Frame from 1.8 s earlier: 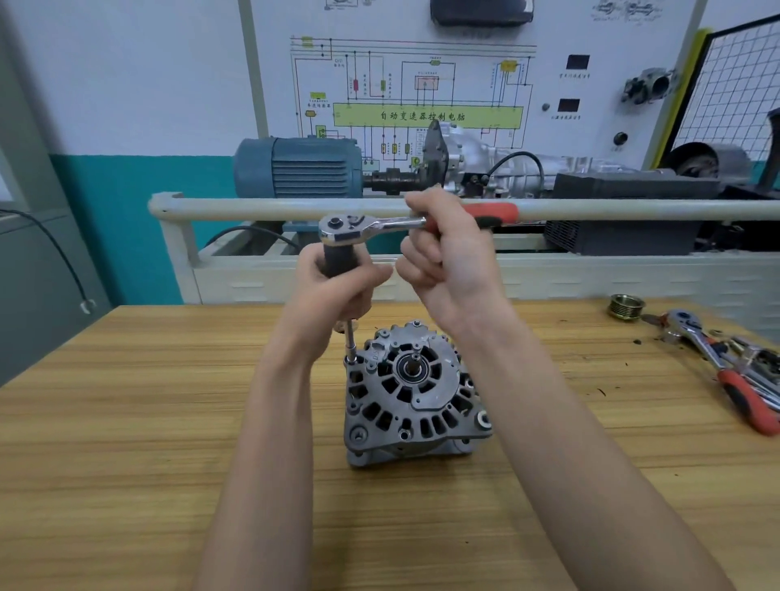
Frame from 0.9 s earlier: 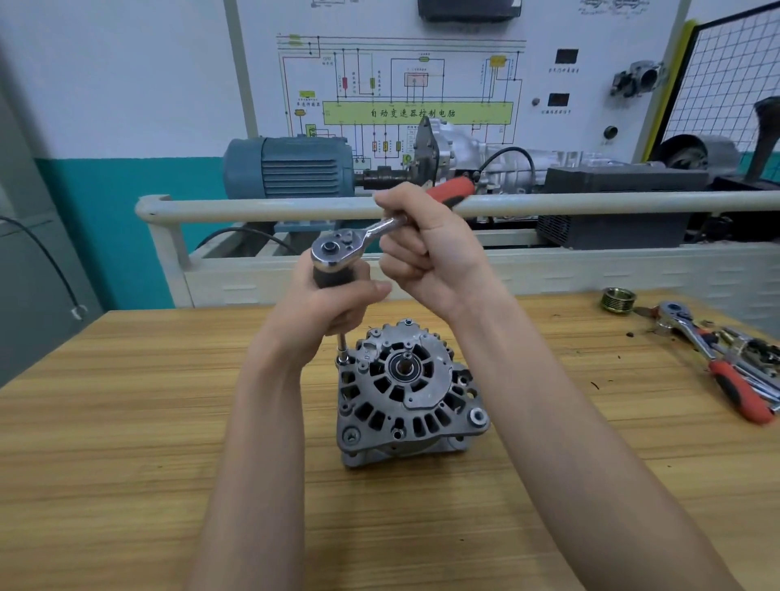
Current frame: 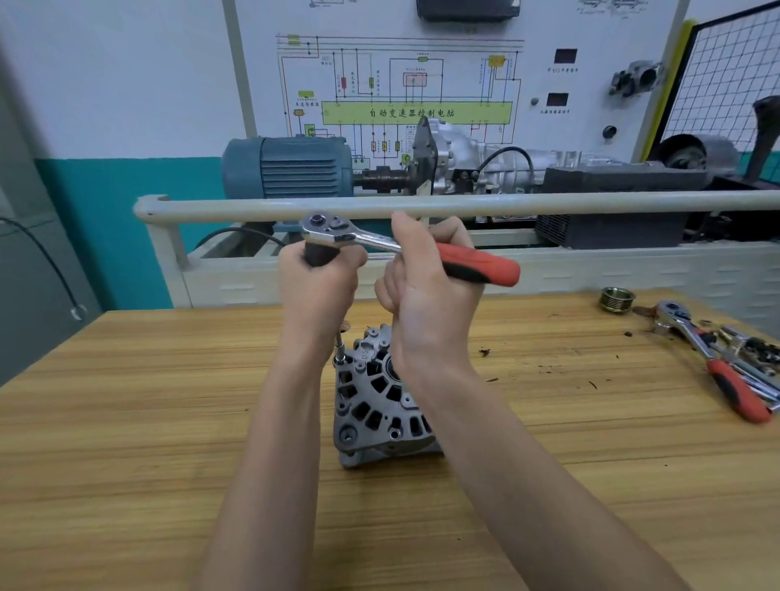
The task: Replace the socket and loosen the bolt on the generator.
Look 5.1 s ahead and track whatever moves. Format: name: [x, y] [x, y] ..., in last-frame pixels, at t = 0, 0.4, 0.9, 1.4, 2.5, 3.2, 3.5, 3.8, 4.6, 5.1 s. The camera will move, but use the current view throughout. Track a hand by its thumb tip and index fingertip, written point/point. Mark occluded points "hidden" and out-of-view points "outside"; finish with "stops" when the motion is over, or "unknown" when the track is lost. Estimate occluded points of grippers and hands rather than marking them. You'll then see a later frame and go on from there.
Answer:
red-handled ratchet wrench: [402, 249] [389, 218] [389, 224] [401, 227] [401, 236] [403, 247] [379, 223] [414, 240] [433, 247] [435, 240]
black-handled socket driver: [327, 283] [328, 288] [336, 298] [327, 280] [327, 279] [327, 284] [331, 302] [334, 277] [345, 281] [343, 277]
left hand: [364, 258]/[344, 273] [382, 270]/[340, 293] [394, 297]/[354, 317] [377, 268]/[348, 287] [360, 255]/[346, 268] [366, 265]/[346, 280] [379, 308]/[346, 316] [372, 260]/[356, 280] [393, 274]/[366, 292] [384, 250]/[359, 282]
right hand: [385, 223]/[422, 260] [375, 198]/[420, 219] [370, 202]/[422, 225] [381, 209]/[423, 234] [384, 214]/[418, 243] [385, 222]/[422, 257] [356, 202]/[412, 226] [396, 217]/[429, 246] [416, 221]/[448, 255] [440, 243]/[426, 228]

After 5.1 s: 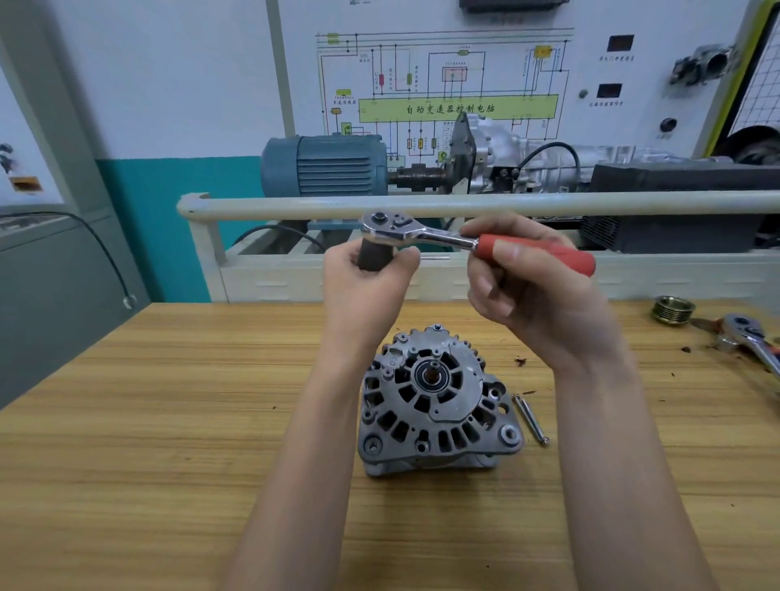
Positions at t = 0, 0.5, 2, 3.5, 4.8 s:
red-handled ratchet wrench: [473, 245] [472, 244] [483, 241] [441, 224] [437, 223]
black-handled socket driver: [372, 280] [371, 284] [386, 291] [361, 293] [356, 292]
left hand: [416, 253]/[388, 286] [420, 268]/[394, 291] [439, 286]/[405, 306] [422, 280]/[389, 306] [416, 293]/[374, 309]
right hand: [478, 248]/[463, 232] [481, 248]/[499, 239] [501, 216]/[541, 251] [447, 199]/[501, 223] [443, 198]/[500, 219]

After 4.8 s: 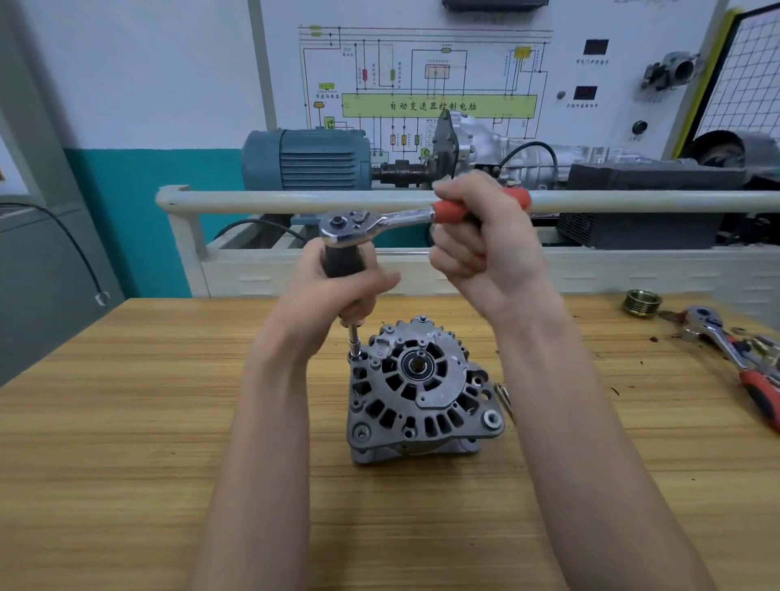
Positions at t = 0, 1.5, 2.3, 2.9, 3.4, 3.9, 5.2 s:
red-handled ratchet wrench: [424, 216] [421, 211] [422, 226] [434, 227] [433, 232] [427, 236] [450, 229]
left hand: [404, 283]/[364, 298] [397, 254]/[368, 278] [376, 246]/[355, 263] [382, 242]/[369, 264] [407, 286]/[364, 304] [397, 284]/[365, 299] [413, 269]/[377, 291]
right hand: [429, 191]/[484, 212] [423, 187]/[470, 214] [429, 202]/[465, 234] [441, 205]/[482, 244] [437, 199]/[481, 236] [431, 209]/[488, 240] [452, 208]/[501, 242]

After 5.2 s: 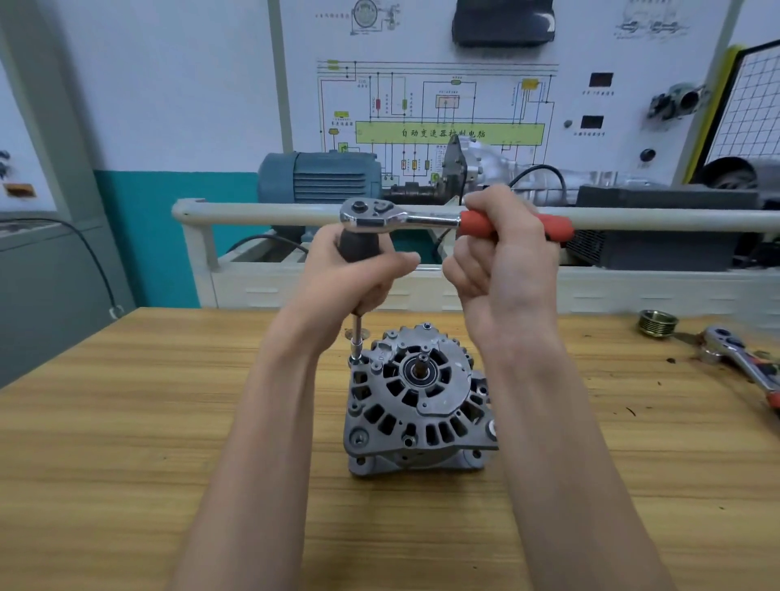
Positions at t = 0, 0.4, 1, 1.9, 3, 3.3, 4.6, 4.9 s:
red-handled ratchet wrench: [453, 221] [431, 212] [414, 204] [446, 224] [430, 212] [458, 218] [476, 226] [454, 241]
black-handled socket driver: [358, 273] [344, 271] [338, 274] [354, 266] [345, 272] [360, 268] [374, 275] [367, 304]
left hand: [416, 262]/[378, 282] [390, 254]/[357, 275] [397, 263]/[352, 283] [391, 239]/[370, 258] [396, 260]/[361, 276] [406, 256]/[380, 270] [427, 266]/[401, 282] [431, 307]/[379, 318]
right hand: [456, 201]/[505, 231] [432, 194]/[478, 220] [418, 183]/[468, 202] [449, 206]/[495, 238] [433, 194]/[478, 221] [458, 202]/[507, 232] [480, 206]/[531, 243] [452, 214]/[506, 244]

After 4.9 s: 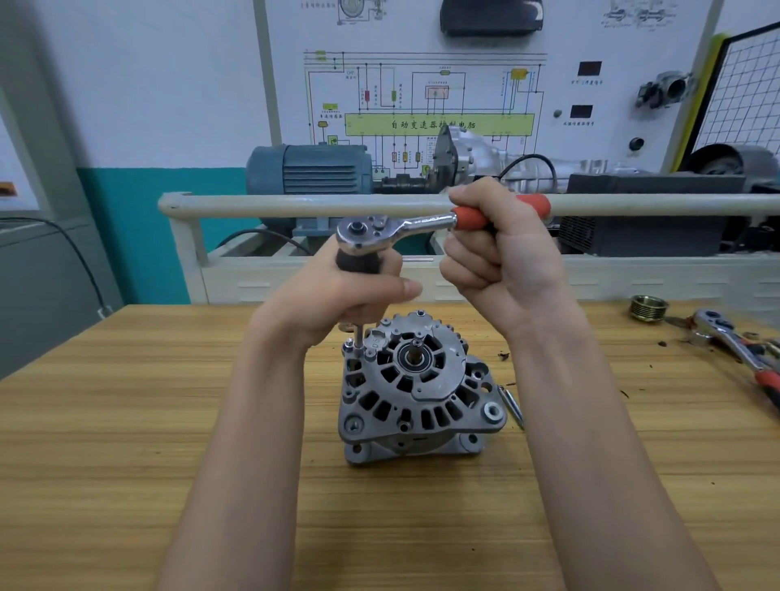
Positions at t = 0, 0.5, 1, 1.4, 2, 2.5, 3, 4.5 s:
red-handled ratchet wrench: [445, 221] [456, 203] [450, 209] [445, 209] [440, 235] [398, 190] [390, 177] [428, 206]
black-handled socket driver: [358, 285] [351, 265] [351, 270] [346, 269] [347, 255] [320, 258] [327, 264] [341, 255]
left hand: [423, 287]/[371, 299] [413, 247]/[371, 273] [412, 257]/[369, 279] [404, 258]/[360, 273] [388, 231]/[372, 245] [372, 222]/[330, 260] [388, 248]/[338, 274] [387, 232]/[358, 251]
right hand: [443, 193]/[497, 222] [455, 173]/[521, 207] [450, 182]/[511, 215] [445, 184]/[506, 216] [438, 214]/[477, 257] [397, 176]/[449, 194] [384, 155]/[446, 165] [430, 188]/[475, 213]

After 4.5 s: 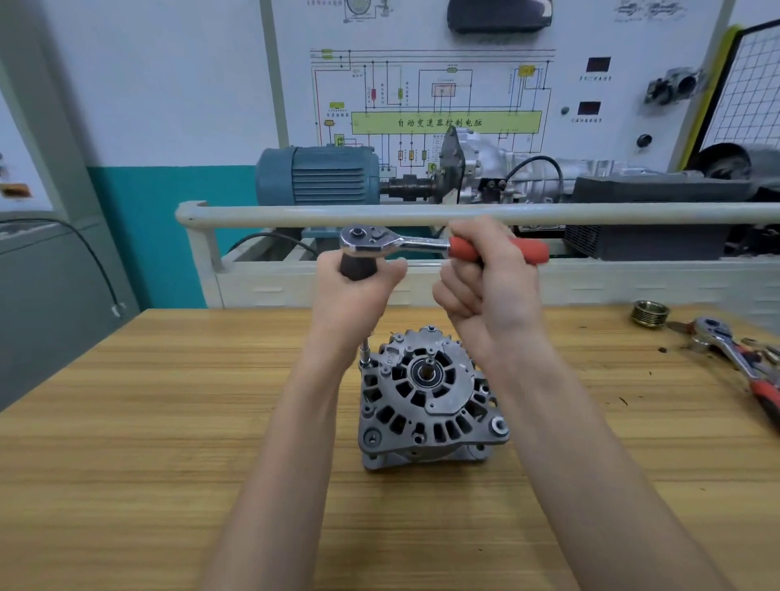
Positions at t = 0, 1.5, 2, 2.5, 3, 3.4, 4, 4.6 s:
red-handled ratchet wrench: [442, 246] [438, 239] [449, 261] [430, 240] [421, 234] [424, 234] [436, 236] [427, 234]
left hand: [402, 264]/[377, 286] [406, 276]/[378, 296] [401, 264]/[379, 293] [386, 256]/[366, 280] [408, 288]/[368, 312] [410, 293]/[371, 311] [418, 288]/[377, 307] [411, 288]/[372, 306]
right hand: [444, 229]/[486, 256] [438, 218]/[476, 248] [453, 240]/[484, 271] [432, 224]/[466, 250] [422, 211]/[467, 237] [425, 213]/[472, 240] [434, 217]/[480, 246] [427, 212]/[475, 241]

